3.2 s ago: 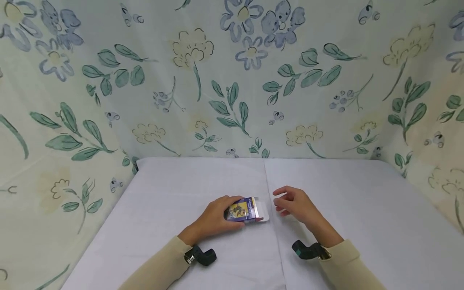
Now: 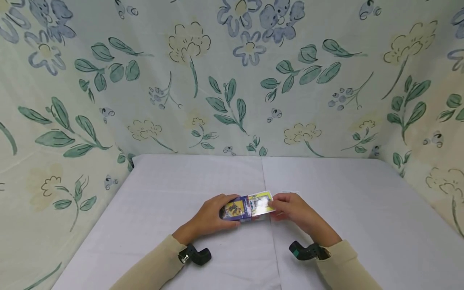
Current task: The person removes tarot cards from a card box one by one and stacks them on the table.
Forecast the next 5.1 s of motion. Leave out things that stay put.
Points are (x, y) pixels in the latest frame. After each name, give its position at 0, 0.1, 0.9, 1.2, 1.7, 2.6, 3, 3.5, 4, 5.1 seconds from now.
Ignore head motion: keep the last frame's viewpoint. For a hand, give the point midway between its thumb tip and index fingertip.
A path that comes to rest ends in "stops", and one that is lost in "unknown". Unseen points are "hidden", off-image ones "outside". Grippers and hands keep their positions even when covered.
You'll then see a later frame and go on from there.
yellow and grey Chariot tarot card: (260, 204) (260, 203) (265, 201) (267, 198) (274, 196) (286, 191) (292, 193) (299, 196) stops
right hand: (272, 205) (273, 205) (277, 204) (282, 198) (288, 190) (296, 185) (300, 183) (306, 186) (307, 185) (311, 187)

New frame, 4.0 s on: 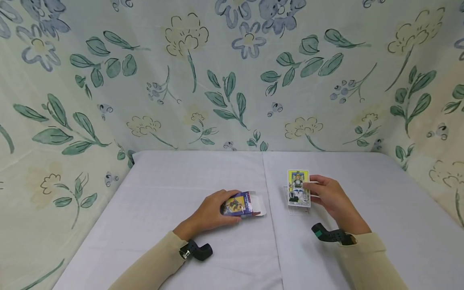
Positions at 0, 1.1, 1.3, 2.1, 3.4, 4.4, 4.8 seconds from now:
yellow and grey Chariot tarot card: (299, 188) (300, 189) (300, 190) (302, 195) (298, 199) stops
right hand: (308, 181) (312, 182) (313, 184) (313, 189) (309, 193) stops

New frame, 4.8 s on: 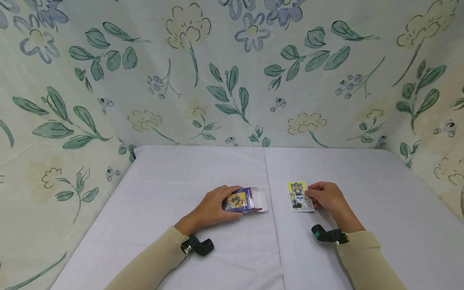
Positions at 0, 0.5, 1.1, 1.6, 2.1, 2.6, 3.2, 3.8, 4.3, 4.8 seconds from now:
right hand: (312, 192) (312, 192) (313, 192) (312, 193) (312, 193) (314, 192) (311, 195) (311, 194) (310, 193) (299, 187)

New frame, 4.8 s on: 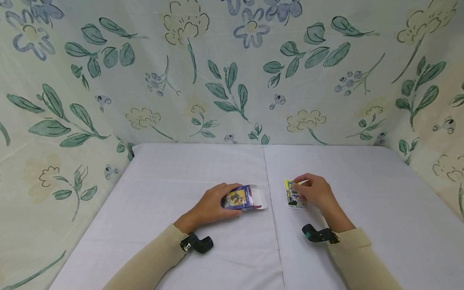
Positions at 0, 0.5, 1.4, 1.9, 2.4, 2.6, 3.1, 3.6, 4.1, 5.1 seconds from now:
right hand: (298, 185) (274, 189) (255, 195) (256, 194) (256, 195) (256, 195) (256, 195) (257, 196) (256, 196) (261, 200)

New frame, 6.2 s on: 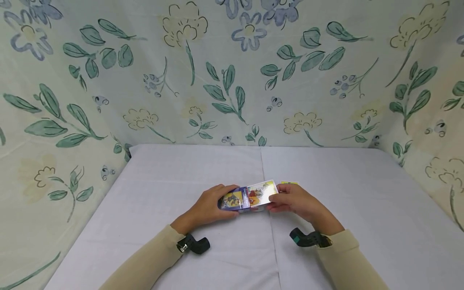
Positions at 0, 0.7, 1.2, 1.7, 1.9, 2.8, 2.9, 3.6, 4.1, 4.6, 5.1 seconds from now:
yellow Strength tarot card with orange lion: (262, 193) (267, 186) (274, 184) (282, 181) (284, 181) (294, 180) (295, 181) (294, 191) (294, 193) stops
right hand: (273, 198) (282, 185) (288, 180) (295, 176) (297, 175) (309, 175) (310, 176) (305, 183) (306, 186) (307, 189) (306, 190)

